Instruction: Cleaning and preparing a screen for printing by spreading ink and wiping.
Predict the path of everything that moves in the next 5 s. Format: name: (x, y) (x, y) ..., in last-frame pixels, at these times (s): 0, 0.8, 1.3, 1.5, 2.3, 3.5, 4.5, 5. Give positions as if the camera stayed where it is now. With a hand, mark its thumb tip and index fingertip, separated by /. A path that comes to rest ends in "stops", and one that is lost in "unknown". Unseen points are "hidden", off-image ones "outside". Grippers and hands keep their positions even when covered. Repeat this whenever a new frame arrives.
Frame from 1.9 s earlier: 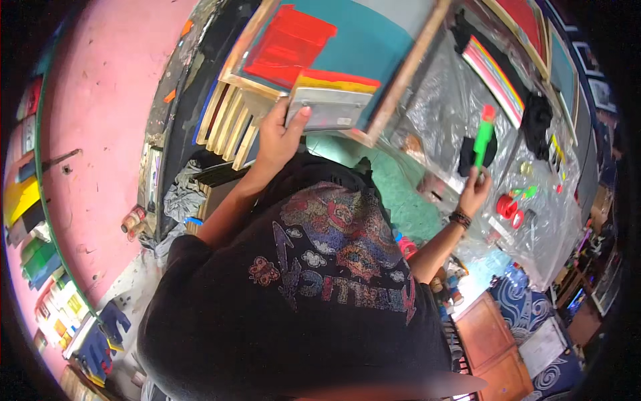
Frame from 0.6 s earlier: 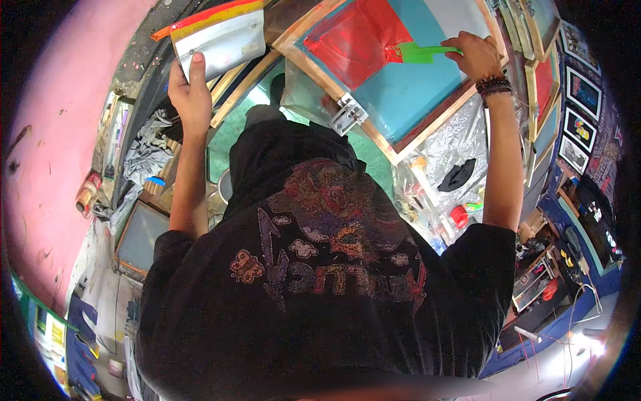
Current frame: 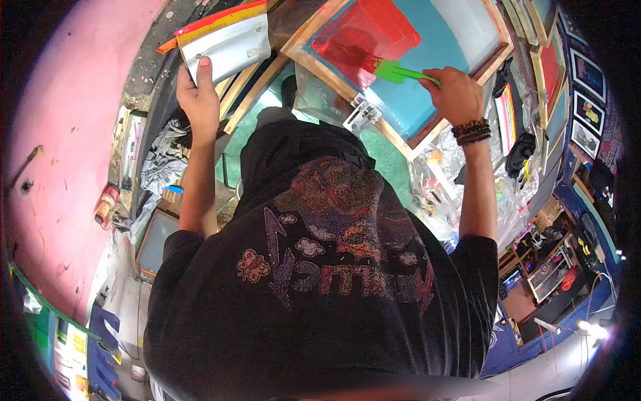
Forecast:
small metal squeegee with yellow blade: (224, 42) (222, 53) (218, 57) (219, 58) (224, 58) (214, 73) (232, 39) (229, 38)
green plastic spatula with red-inked tip: (395, 72) (370, 65) (353, 59) (356, 61) (385, 37) (376, 14) (412, 82) (382, 48)
left hand: (206, 58)/(205, 52) (202, 69)/(203, 66) (198, 75)/(200, 70) (200, 74)/(201, 69) (207, 74)/(208, 69) (197, 92)/(200, 87) (210, 52)/(210, 48) (207, 51)/(207, 48)
right hand: (427, 80)/(429, 73) (394, 76)/(399, 70) (375, 70)/(381, 63) (379, 73)/(385, 64) (419, 51)/(423, 43) (402, 1)/outside (439, 100)/(442, 92) (407, 62)/(410, 56)

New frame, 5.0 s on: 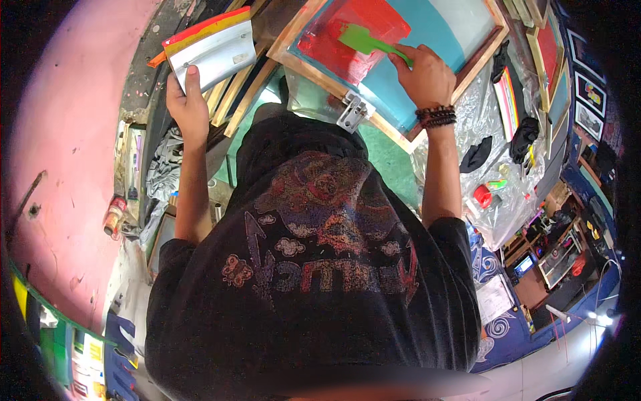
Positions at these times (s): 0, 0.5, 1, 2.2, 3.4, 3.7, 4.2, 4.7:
small metal squeegee with yellow blade: (211, 50) (219, 38) (391, 56) (465, 245) (489, 240) (480, 224) (468, 223) (488, 213)
green plastic spatula with red-inked tip: (368, 42) (426, 69) (454, 150) (456, 253) (486, 238) (481, 214) (478, 203) (477, 200)
left hand: (191, 67)/(192, 63) (199, 52)/(200, 49) (354, 40)/(349, 30) (468, 241)/(466, 234) (484, 229)/(489, 231) (472, 220)/(470, 213) (459, 219)/(456, 213) (482, 205)/(477, 197)
right hand: (394, 54)/(397, 47) (445, 109)/(449, 97) (448, 182)/(455, 173) (444, 266)/(450, 266) (476, 250)/(480, 248) (473, 227)/(476, 225) (472, 216)/(475, 213) (471, 214)/(474, 211)

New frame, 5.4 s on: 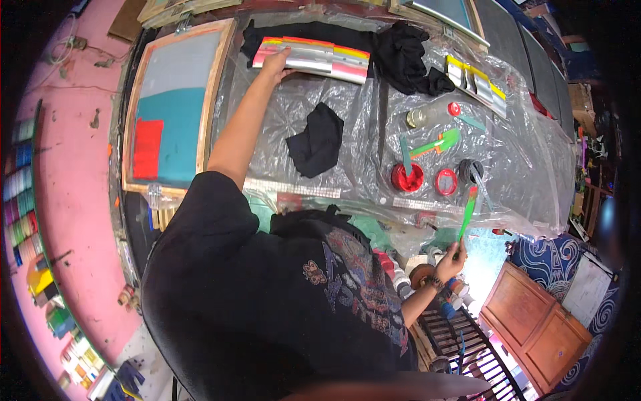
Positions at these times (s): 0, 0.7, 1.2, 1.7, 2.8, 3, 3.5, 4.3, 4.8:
green plastic spatula with red-inked tip: (468, 214) (455, 248) (439, 205) (354, 171) (231, 116) (224, 103) (184, 52) (245, 122) (244, 127)
wooden screen frame with teal mesh and red patch: (175, 108) (175, 108) (175, 108) (175, 108) (171, 128) (161, 135) (147, 103) (168, 119) (171, 115)
left hand: (292, 47)/(293, 52) (275, 104)/(264, 100) (189, 207)/(185, 206) (168, 178)/(166, 177) (125, 162)/(133, 163) (100, 167)/(110, 158) (61, 166)/(76, 152) (121, 165)/(131, 158) (118, 154)/(117, 151)
right hand: (455, 244)/(461, 239) (446, 259)/(451, 253) (429, 234)/(428, 229) (362, 205)/(359, 203) (225, 137)/(231, 147) (222, 123)/(232, 130) (195, 76)/(221, 84) (230, 141)/(238, 142) (231, 159)/(243, 164)

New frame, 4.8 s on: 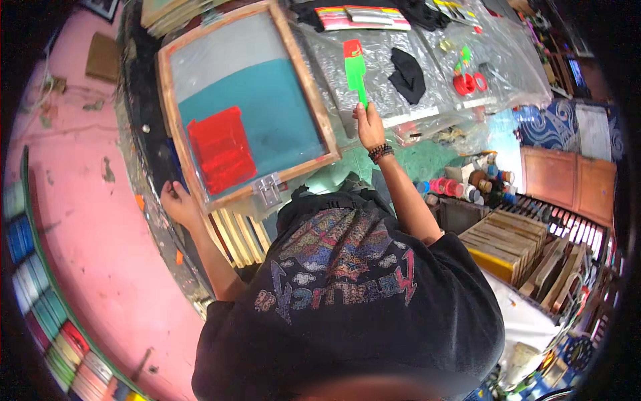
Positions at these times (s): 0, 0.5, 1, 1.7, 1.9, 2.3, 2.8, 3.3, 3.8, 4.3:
green plastic spatula with red-inked tip: (356, 74) (453, 103) (493, 125) (467, 87) (465, 86) (476, 88) stops
left hand: (177, 181)/(169, 183) (317, 98)/(311, 93) (454, 133)/(447, 126) (429, 145)/(420, 141) (427, 150)/(417, 147) (416, 143)/(406, 138) (314, 147)/(309, 141) (189, 186)/(182, 190) (188, 194)/(191, 194) (192, 193)/(191, 192)
right hand: (359, 104)/(361, 112) (445, 127)/(441, 127) (491, 139)/(487, 137) (480, 95)/(480, 90) (479, 94)/(478, 89) (491, 96)/(493, 91) (412, 104)/(411, 96) (334, 119)/(343, 107) (331, 123)/(338, 116) (333, 125)/(344, 112)

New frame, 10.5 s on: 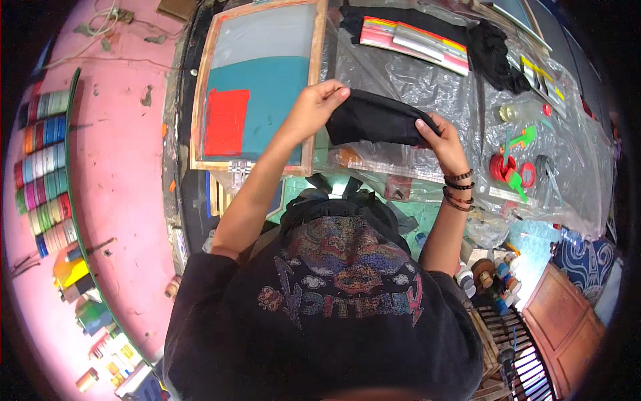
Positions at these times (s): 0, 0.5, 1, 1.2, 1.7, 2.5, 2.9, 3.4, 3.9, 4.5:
small black cloth: (379, 118) (367, 128) stops
clear plastic bottle with red cap: (523, 111) (523, 111) (523, 111) (525, 113) (341, 68) (167, 169) (161, 174) (159, 170) (181, 146) (226, 117)
left hand: (350, 91)/(349, 98) (351, 170)/(355, 156) (285, 167)/(286, 158) (270, 175)/(272, 166) (224, 189)/(227, 185) (242, 218)/(247, 219) (228, 202)/(234, 202) (244, 211)/(250, 212) (231, 205)/(237, 207) (260, 219)/(263, 220)
right hand: (418, 125)/(413, 128) (514, 117)/(541, 136) (524, 104)/(542, 123) (531, 101)/(545, 116) (424, 52)/(436, 36) (242, 149)/(256, 122) (239, 155)/(250, 126) (245, 151)/(250, 126) (261, 126)/(268, 103) (253, 118)/(255, 96)

